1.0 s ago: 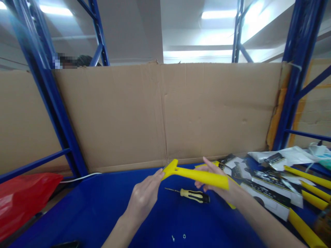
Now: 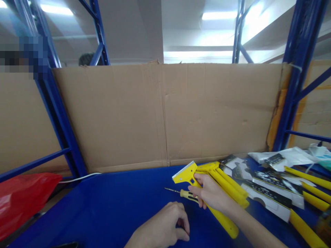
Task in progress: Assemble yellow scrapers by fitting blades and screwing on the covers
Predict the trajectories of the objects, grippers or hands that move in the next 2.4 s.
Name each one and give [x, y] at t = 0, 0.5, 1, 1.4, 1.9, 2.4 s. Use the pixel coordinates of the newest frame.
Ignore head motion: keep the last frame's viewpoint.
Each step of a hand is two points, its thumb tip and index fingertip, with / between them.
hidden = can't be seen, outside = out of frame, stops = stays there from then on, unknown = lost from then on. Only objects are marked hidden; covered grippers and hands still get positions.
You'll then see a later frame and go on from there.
yellow scraper: [207, 200] [200, 215] [200, 216] [202, 210] [159, 161] [167, 164]
small silver screw: [174, 240] [174, 240] [174, 240] [174, 240] [177, 212] [180, 188]
left hand: [189, 242]/[192, 240] [175, 184]/[180, 186] [174, 190]/[183, 186] [162, 192]/[180, 178] [172, 180]/[171, 175] [179, 186]/[180, 180]
right hand: [188, 187]/[190, 184] [180, 204]/[178, 201] [180, 207]/[177, 205] [182, 184]/[179, 200] [178, 234]/[174, 243] [178, 186]/[179, 188]

